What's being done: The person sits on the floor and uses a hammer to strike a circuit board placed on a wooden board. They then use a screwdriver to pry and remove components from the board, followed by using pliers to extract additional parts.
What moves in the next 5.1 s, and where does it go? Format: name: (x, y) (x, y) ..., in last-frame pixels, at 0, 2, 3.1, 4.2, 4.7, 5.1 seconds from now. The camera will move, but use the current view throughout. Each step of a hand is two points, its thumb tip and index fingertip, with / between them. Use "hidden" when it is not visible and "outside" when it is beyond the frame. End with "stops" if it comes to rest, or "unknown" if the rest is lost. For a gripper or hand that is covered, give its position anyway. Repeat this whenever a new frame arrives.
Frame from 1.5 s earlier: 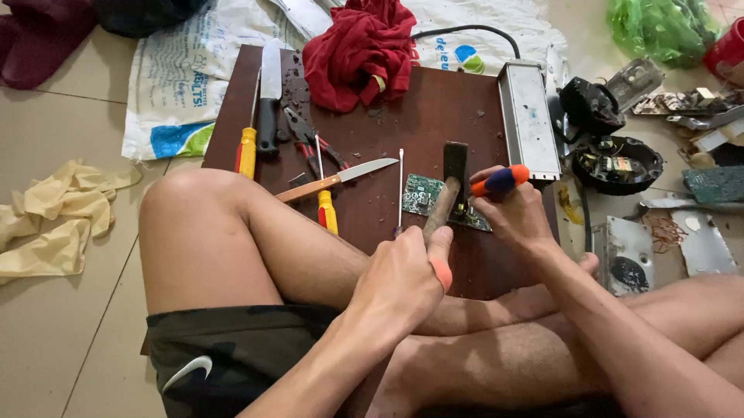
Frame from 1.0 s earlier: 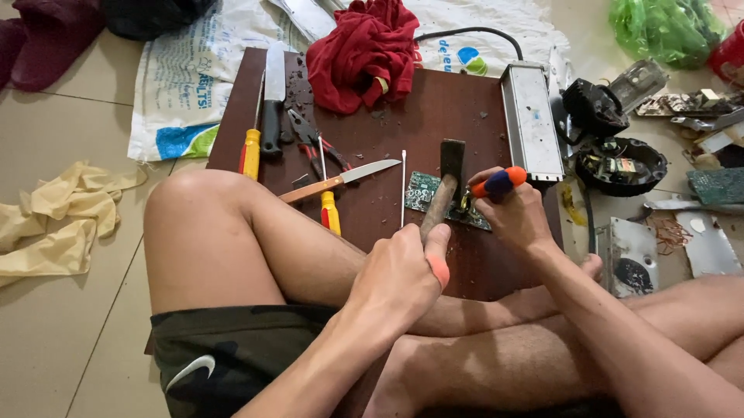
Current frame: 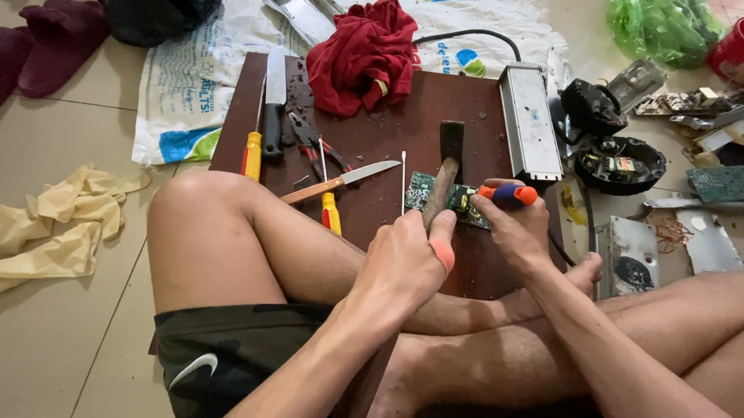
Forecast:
wooden-handled hammer: (435, 207) (592, 144) (523, 198) (368, 179) (440, 169) (440, 169)
orange and blue screwdriver: (503, 195) hidden (482, 175) (493, 195) (497, 192) (476, 195)
green circuit board: (450, 201) (450, 201) (450, 201) (476, 184) (472, 200) (516, 209)
left hand: (447, 215)/(431, 251) (539, 171)/(512, 197) (483, 230)/(476, 213) (384, 165)/(359, 159) (461, 160)/(439, 121) (503, 180)/(506, 171)
right hand: (473, 199)/(487, 184) (500, 205)/(504, 205) (479, 180)/(481, 187) (470, 204)/(477, 184) (462, 217)/(473, 194) (463, 208)/(478, 189)

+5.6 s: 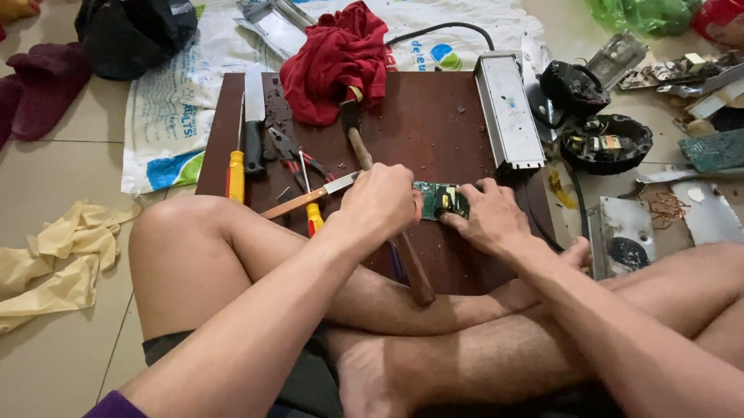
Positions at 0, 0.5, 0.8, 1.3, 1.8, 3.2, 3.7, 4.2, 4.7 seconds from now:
wooden-handled hammer: (369, 170) (369, 170) (369, 170) (369, 170) (369, 170) (369, 170) (369, 170) (378, 193) (386, 214)
orange and blue screwdriver: (416, 200) (433, 208) (440, 206) hidden hidden hidden hidden (459, 186) (463, 175)
left hand: (414, 197)/(406, 199) (429, 199)/(421, 208) (435, 200)/(427, 204) (431, 217)/(428, 217) (428, 217)/(436, 206) (435, 188)/(423, 184) (472, 185)/(467, 168) (405, 221)/(383, 218) (386, 240)/(371, 261)
right hand: (448, 218)/(460, 194) (447, 227)/(476, 208) (453, 232)/(469, 206) (455, 232)/(467, 204) (456, 231)/(465, 203) (454, 231)/(462, 202) (457, 204)/(456, 198) (447, 198)/(456, 201) (445, 192)/(458, 196)

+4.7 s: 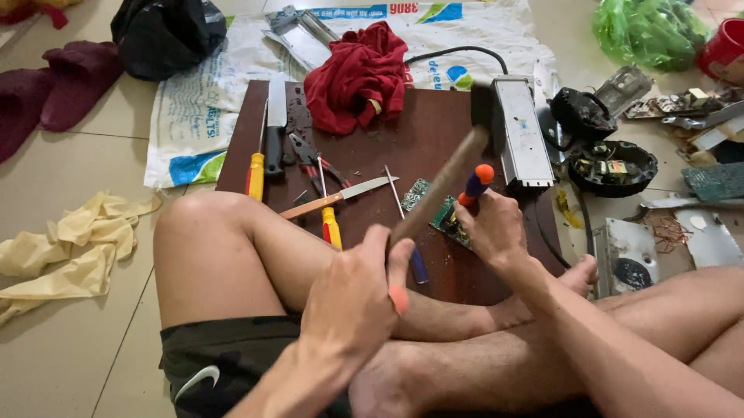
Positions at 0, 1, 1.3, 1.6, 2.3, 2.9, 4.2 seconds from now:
wooden-handled hammer: (424, 207) (413, 240) (415, 245) (425, 225) (422, 195) (379, 154) (360, 173)
orange and blue screwdriver: (474, 188) (477, 198) (476, 194) (480, 194) (476, 202) (471, 204) (430, 237)
left hand: (405, 241)/(390, 261) (401, 280)/(375, 286) (404, 283)/(378, 274) (412, 270)/(384, 258) (408, 239)/(385, 242) (371, 169)/(363, 166) (435, 238)/(430, 236)
right hand: (456, 204)/(468, 208) (458, 210)/(472, 212) (462, 211)/(474, 216) (459, 209)/(474, 216) (458, 212)/(468, 213) (469, 252)/(484, 225) (481, 220)/(489, 208)

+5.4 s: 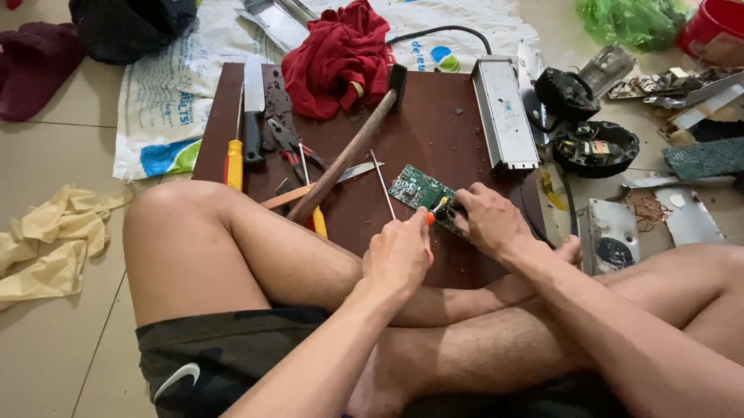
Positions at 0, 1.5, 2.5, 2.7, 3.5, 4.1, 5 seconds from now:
orange and blue screwdriver: (425, 221) (423, 221) (411, 218) (416, 221) (411, 223) (401, 218) (407, 222)
small yellow-wrapped transformer: (456, 214) (472, 224) (432, 219) (436, 224) (431, 231) (426, 232) (437, 237)
piece of yellow tape: hidden hidden hidden hidden hidden (436, 233) (456, 233)
left hand: (423, 229)/(426, 214) (424, 222)/(427, 212) (441, 234)/(430, 224) (442, 240)/(431, 232) (429, 243)/(422, 236) (410, 236)/(410, 230) (431, 244)/(432, 241)
right hand: (458, 217)/(461, 209) (474, 210)/(473, 228) (438, 225)/(438, 217) (438, 227)/(427, 215) (434, 228)/(433, 227) (437, 234)/(435, 237) (433, 242)/(448, 242)

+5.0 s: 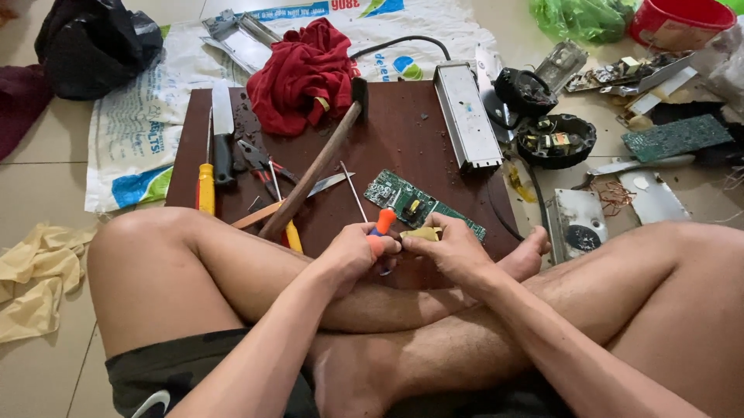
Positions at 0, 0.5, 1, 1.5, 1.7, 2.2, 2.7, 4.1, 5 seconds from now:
green circuit board: (423, 207) (423, 207) (423, 207) (423, 207) (423, 207) (423, 207) (423, 207) (423, 207) (408, 214)
small yellow-wrapped transformer: (406, 240) (402, 238) (411, 238) (386, 237) (393, 245) (387, 244) (398, 242) (517, 180) (520, 184)
piece of yellow tape: (422, 235) (422, 234) (423, 235) (430, 230) (435, 224) (482, 174) (475, 194) stops
left hand: (401, 248)/(402, 245) (402, 250)/(397, 245) (406, 248)/(397, 251) (385, 235)/(375, 238) (402, 241)/(393, 246) (400, 240)/(390, 244) (405, 248)/(393, 241) (391, 245)/(387, 239) (378, 226)/(377, 237)
right hand: (401, 246)/(417, 245) (404, 244)/(417, 242) (410, 243)/(418, 243) (411, 235)/(417, 236) (424, 233)/(430, 226) (466, 184)/(470, 173) (411, 244)/(397, 216) (518, 173)/(527, 174) (414, 236)/(414, 210)

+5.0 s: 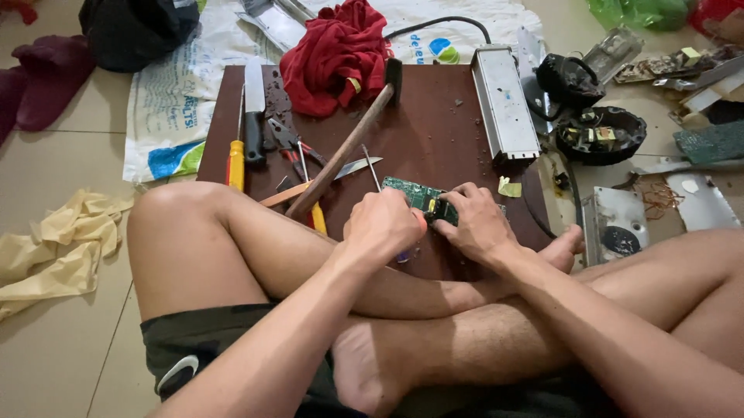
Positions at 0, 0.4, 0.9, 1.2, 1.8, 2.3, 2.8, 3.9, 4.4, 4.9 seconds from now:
orange and blue screwdriver: (416, 217) (417, 205) (411, 198) (402, 197) (407, 196) (411, 195) hidden (423, 216) (402, 212) (403, 211)
green circuit board: (436, 203) (439, 204) (439, 203) (435, 200) (383, 195) (433, 201) (400, 188) (434, 200) (427, 201) (435, 211)
left hand: (408, 213)/(405, 224) (410, 201)/(418, 208) (407, 192)/(416, 201) (406, 199)/(409, 199) (449, 203)/(450, 201) (414, 195)/(411, 200) (459, 211)/(460, 214) (417, 216)/(415, 224) (398, 214)/(402, 213) (401, 212)/(400, 207)
right hand: (440, 225)/(442, 199) (440, 221)/(441, 201) (440, 219)/(442, 201) (438, 220)/(441, 202) (447, 219)/(451, 212) (436, 221)/(440, 202) (446, 214)/(447, 203) (434, 216)/(438, 199) (430, 221)/(440, 198) (434, 228)/(433, 193)

